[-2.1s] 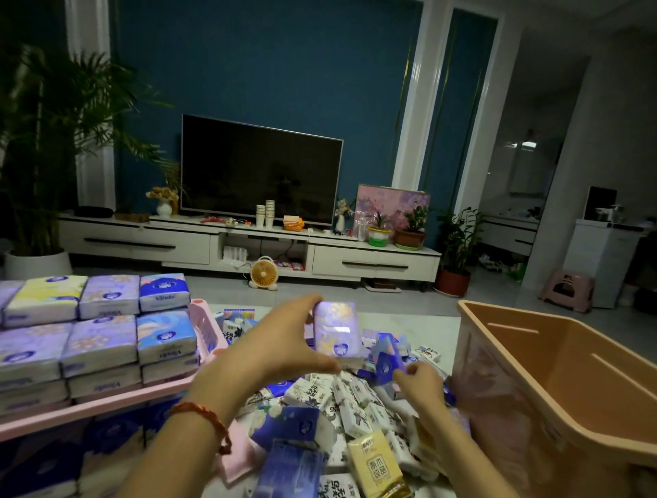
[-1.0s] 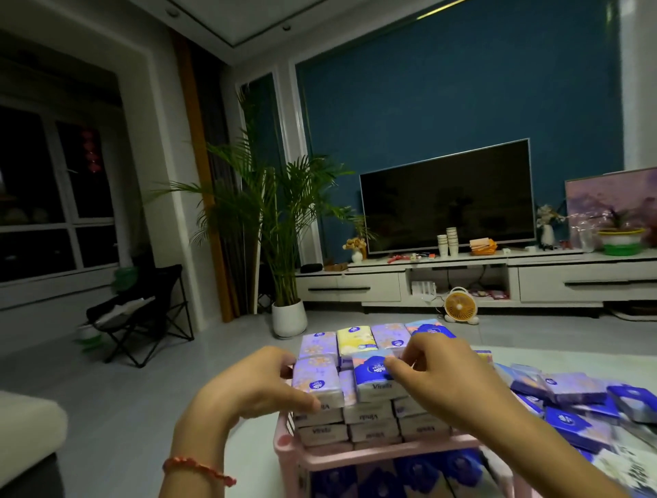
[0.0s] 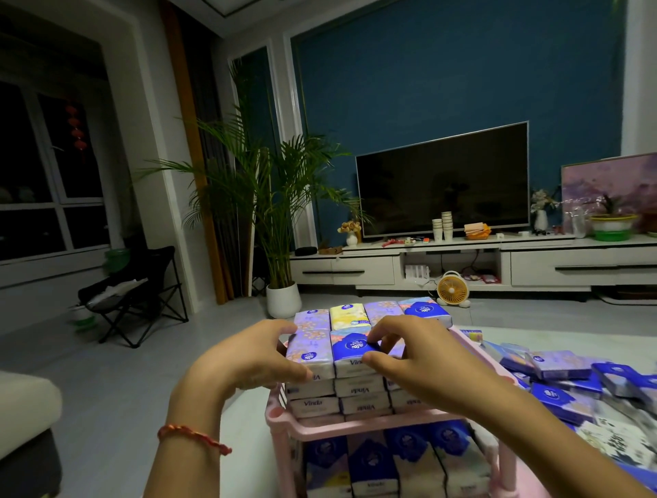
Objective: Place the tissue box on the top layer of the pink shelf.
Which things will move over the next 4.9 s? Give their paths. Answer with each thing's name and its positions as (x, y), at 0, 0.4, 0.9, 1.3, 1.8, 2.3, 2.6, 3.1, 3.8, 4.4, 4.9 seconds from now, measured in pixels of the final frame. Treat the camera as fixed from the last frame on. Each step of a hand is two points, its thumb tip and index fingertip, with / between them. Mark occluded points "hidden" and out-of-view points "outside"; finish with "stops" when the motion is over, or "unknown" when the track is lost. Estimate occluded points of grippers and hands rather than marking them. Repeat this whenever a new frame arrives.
lavender floral tissue pack: hidden hidden outside outside outside outside outside (627, 371) (382, 254) (361, 265) (436, 281)
blue and lavender tissue pack: hidden hidden hidden hidden hidden hidden hidden outside (482, 295) (402, 339) (409, 337)
left hand: (311, 376)/(302, 328) (316, 352)/(288, 297) outside outside outside outside outside (604, 358)/(612, 382) (368, 241)/(374, 268) (353, 251)/(360, 280) (424, 253)/(436, 300)
right hand: (358, 343)/(358, 331) (381, 330)/(376, 314) outside outside outside outside outside (641, 392)/outside (478, 318)/(502, 298) (405, 326)/(415, 337) (448, 285)/(449, 279)

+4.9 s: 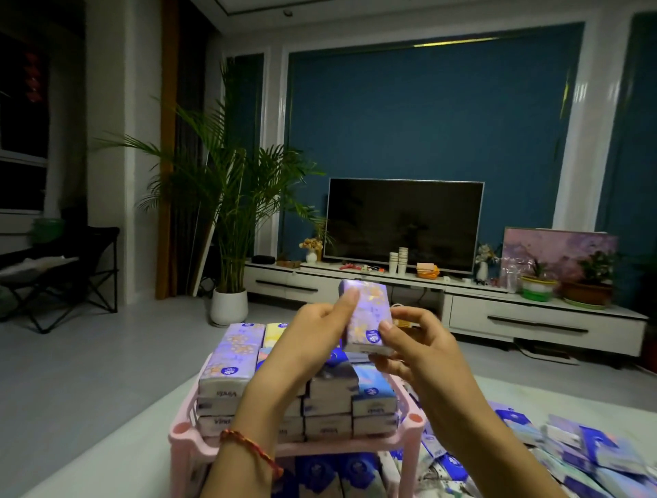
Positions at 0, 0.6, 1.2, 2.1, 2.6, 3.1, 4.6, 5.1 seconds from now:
lavender floral tissue pack: (366, 315) (371, 371) stops
left hand: (361, 286)/(366, 333) (330, 372)/(338, 344) (329, 370)/(336, 347) (225, 314)/(253, 358) (227, 317)/(256, 359) (224, 319)/(251, 360) (457, 448)/(449, 466) outside
right hand: (378, 320)/(380, 314) (369, 363)/(382, 363) (366, 379)/(373, 356) (383, 317)/(352, 356) (380, 317)/(352, 362) (379, 317)/(355, 347) (489, 472)/(492, 464) (462, 458)/(463, 427)

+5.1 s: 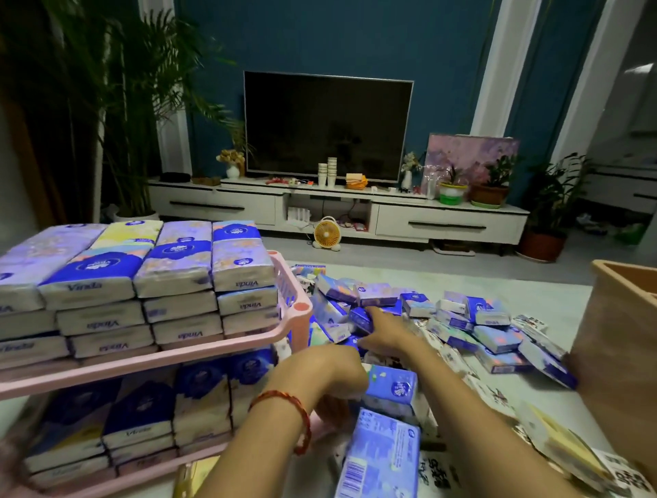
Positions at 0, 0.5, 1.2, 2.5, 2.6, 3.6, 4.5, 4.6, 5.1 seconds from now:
lavender floral tissue pack: hidden (363, 246) (238, 165) (66, 225) (69, 225) (69, 219) stops
blue and green tissue pack: hidden hidden (322, 313) (121, 220) stops
blue and lavender tissue pack: hidden hidden hidden hidden hidden hidden (368, 351) (370, 351) (415, 211)
left hand: (351, 384)/(348, 402) (387, 267)/(348, 198) (272, 187)/(216, 111) (35, 207)/(45, 200) (36, 206)/(48, 200) (373, 330)/(379, 313) (348, 337)/(320, 318) (353, 338)/(320, 317) (437, 244)/(389, 183)
right hand: (364, 338)/(368, 312) (353, 262)/(351, 266) (316, 330)/(329, 333) (109, 225)/(117, 202) (110, 223)/(116, 202) (381, 323)/(382, 331) (360, 361)/(375, 343) (362, 360)/(377, 339) (413, 231)/(418, 233)

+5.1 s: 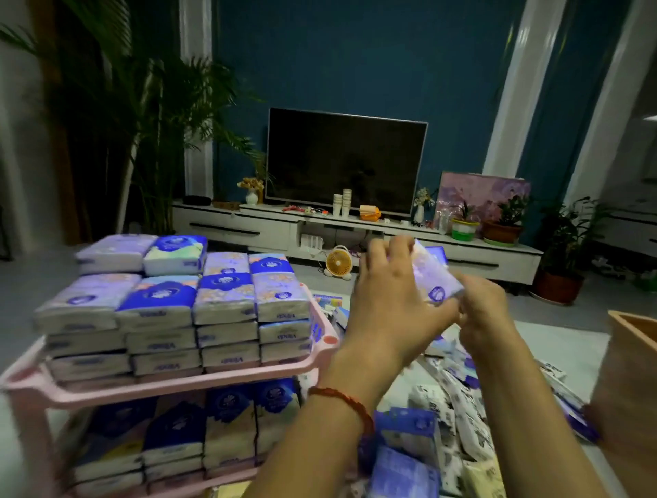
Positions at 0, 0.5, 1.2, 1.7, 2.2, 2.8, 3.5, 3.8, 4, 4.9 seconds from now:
lavender floral tissue pack: (433, 275) (91, 193) (161, 198) (281, 248) (271, 254) stops
blue and lavender tissue pack: (437, 257) (257, 232) (233, 253) stops
left hand: (460, 291)/(417, 233) (135, 199)/(70, 160) (195, 224)/(145, 148) (136, 229)/(110, 206) (148, 250)/(137, 225) (149, 235)/(145, 215) (429, 392)/(410, 378) (453, 374)/(444, 362) (462, 374)/(455, 359) (469, 373)/(429, 306)
right hand: (435, 274)/(439, 276) (257, 218)/(272, 220) (158, 194)/(167, 182) (287, 231)/(292, 254) (262, 235)/(275, 224) (248, 242)/(251, 232) (493, 329)/(474, 320) (493, 384)/(496, 354) (491, 389)/(494, 358) (456, 331)/(458, 337)

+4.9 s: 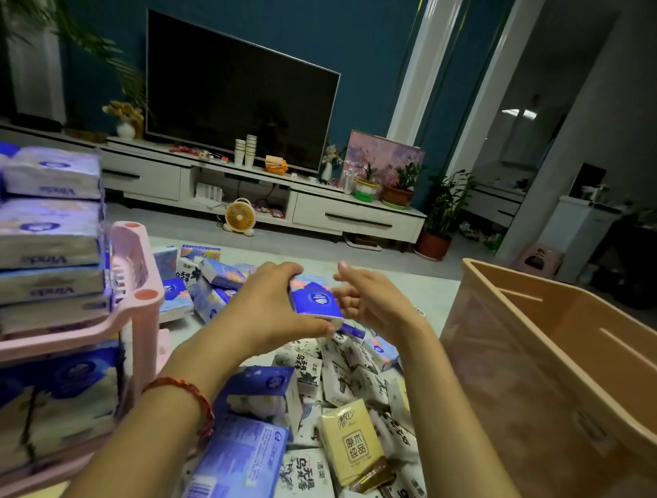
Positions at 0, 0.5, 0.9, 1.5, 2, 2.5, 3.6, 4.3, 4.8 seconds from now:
blue and peach tissue pack: (313, 299) (302, 282) outside hidden outside outside stops
mint green tissue pack: hidden (348, 304) (223, 105) outside outside outside outside outside outside
left hand: (333, 322)/(302, 252) (329, 307)/(298, 236) (35, 142)/outside outside outside outside outside outside outside
right hand: (332, 280)/(335, 286) (356, 312)/(357, 307) (214, 111)/(212, 66) outside outside outside outside outside outside

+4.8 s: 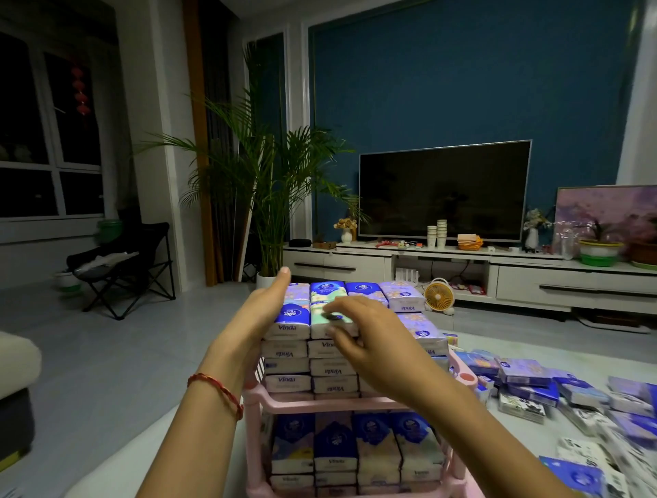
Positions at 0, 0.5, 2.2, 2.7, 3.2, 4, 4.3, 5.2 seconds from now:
blue and lavender tissue pack: hidden hidden (490, 367) (526, 314) (367, 283) (383, 310) (380, 318) (374, 319)
blue tissue pack: hidden hidden hidden (550, 311) (441, 282) (426, 320) (420, 320) (419, 320)
left hand: (287, 264)/(289, 296) (532, 297)/(556, 313) (496, 364)/(497, 367) (532, 295)/(521, 301) (364, 260)/(358, 260) (409, 323)/(392, 282) (403, 326)/(398, 284) (262, 274)/(296, 300)
right hand: (331, 312)/(321, 289) (545, 304)/(528, 298) unknown

